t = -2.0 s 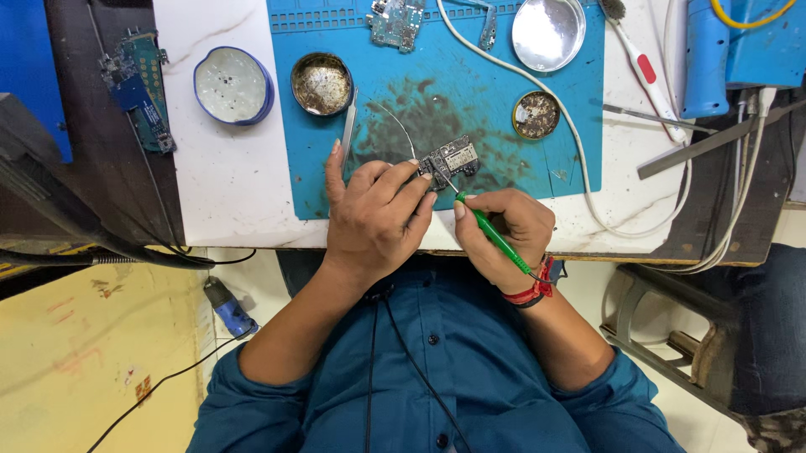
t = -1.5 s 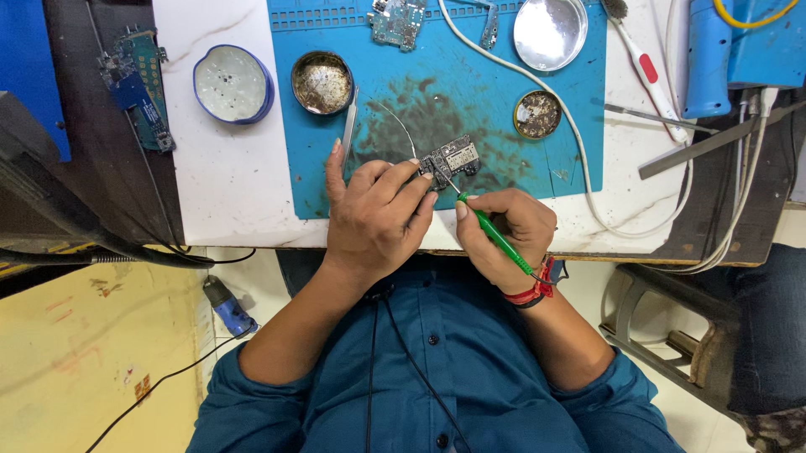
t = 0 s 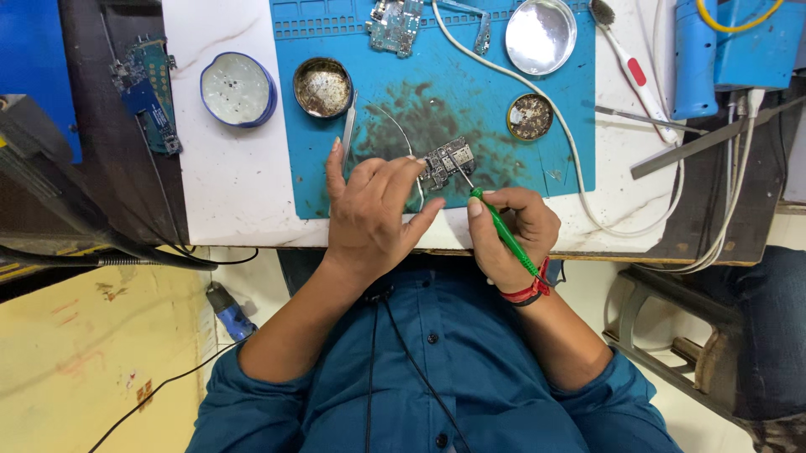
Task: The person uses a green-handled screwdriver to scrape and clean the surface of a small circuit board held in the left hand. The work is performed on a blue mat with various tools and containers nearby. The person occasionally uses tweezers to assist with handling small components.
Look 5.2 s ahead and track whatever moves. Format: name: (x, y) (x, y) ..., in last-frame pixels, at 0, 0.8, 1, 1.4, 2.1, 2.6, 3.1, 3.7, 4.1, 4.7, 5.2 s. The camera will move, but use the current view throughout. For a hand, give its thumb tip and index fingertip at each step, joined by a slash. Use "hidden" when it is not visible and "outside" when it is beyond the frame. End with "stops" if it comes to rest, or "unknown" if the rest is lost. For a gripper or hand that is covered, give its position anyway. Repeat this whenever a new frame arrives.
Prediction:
small black circuit board with silver shield: (445, 164) (441, 165) (441, 163) (432, 172) stops
left hand: (436, 201)/(418, 162) (465, 199)/(426, 137) (462, 187)/(435, 130) (443, 204)/(420, 142) (441, 199)/(418, 142) (441, 200)/(422, 147) stops
right hand: (478, 202)/(489, 196) (492, 204)/(504, 197) (499, 206)/(514, 199) (488, 205)/(499, 199) (472, 207)/(481, 202) stops

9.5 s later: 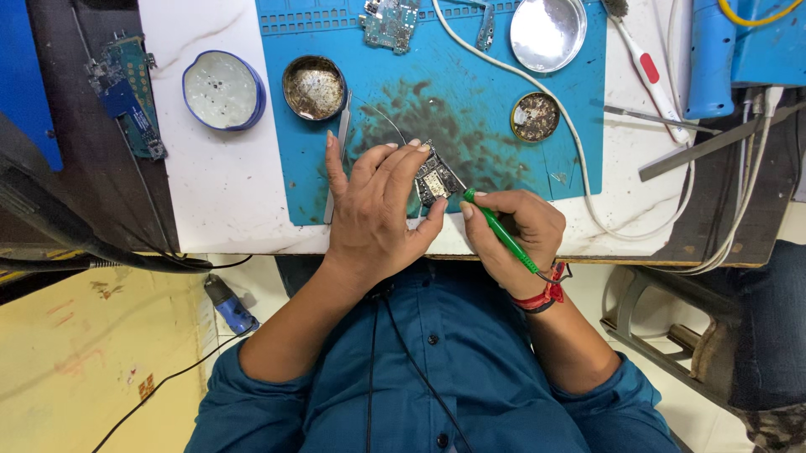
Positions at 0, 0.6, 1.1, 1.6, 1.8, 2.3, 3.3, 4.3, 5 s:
green-handled screwdriver: (486, 215) (486, 215) (486, 215) (486, 216) (485, 216) (489, 219) (495, 229) (491, 228) (489, 224)
left hand: (442, 201)/(422, 148) (442, 201)/(422, 149) (442, 203)/(422, 149) (442, 202)/(423, 149) (443, 202)/(423, 149) (443, 202)/(423, 148) (433, 204)/(426, 149) (423, 206)/(428, 148) (418, 206)/(430, 150)

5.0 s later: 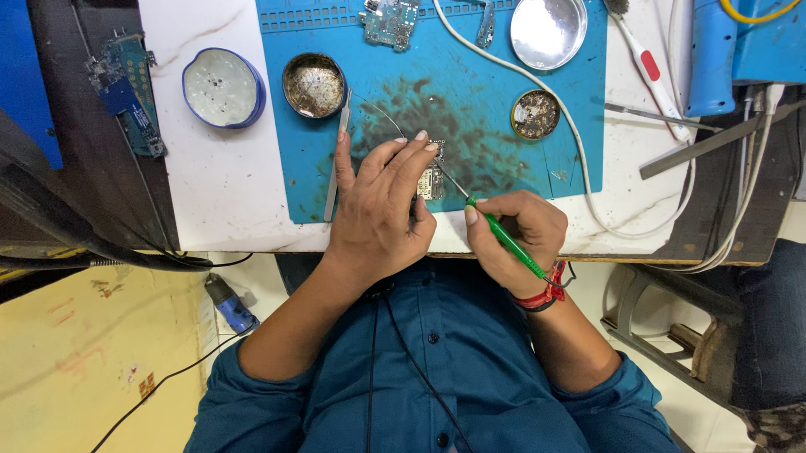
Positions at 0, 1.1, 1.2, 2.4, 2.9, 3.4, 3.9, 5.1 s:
green-handled screwdriver: (490, 221) (487, 221) (490, 218) (482, 219) (482, 219) (480, 217) stops
small black circuit board with silver shield: (424, 171) (434, 172) (438, 169) stops
left hand: (419, 204)/(431, 147) (442, 201)/(426, 145) stops
right hand: (473, 207)/(481, 204) (471, 207)/(480, 201) (473, 204)/(482, 198) (466, 206)/(478, 201) (465, 206)/(476, 199) (462, 207)/(474, 199) (462, 208)/(474, 198) (456, 209)/(468, 196)

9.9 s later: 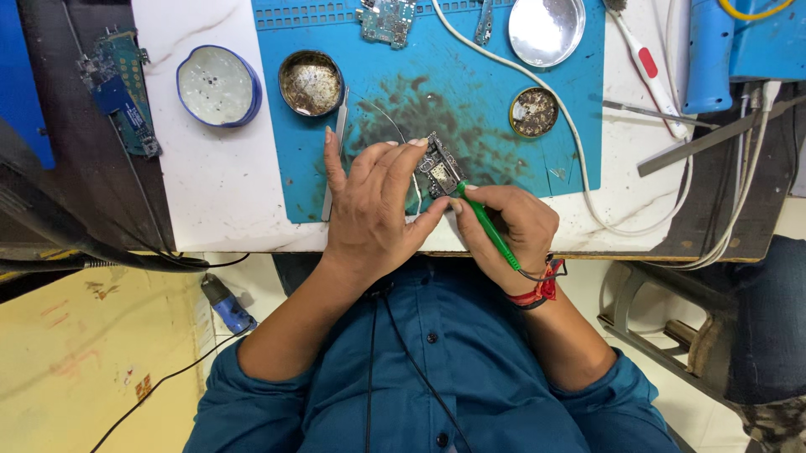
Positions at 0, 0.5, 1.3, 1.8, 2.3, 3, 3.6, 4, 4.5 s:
green-handled screwdriver: (476, 208) (477, 207) (478, 211) (474, 214) (473, 214) (473, 211) (474, 215) (476, 217) (505, 216)
right hand: (457, 203)/(470, 190) (458, 202)/(472, 190) (459, 204)/(471, 194) (456, 208)/(467, 196) (454, 208)/(465, 195) (454, 204)/(465, 193) (456, 207)/(466, 196) (459, 206)/(470, 197) (489, 203)/(501, 194)

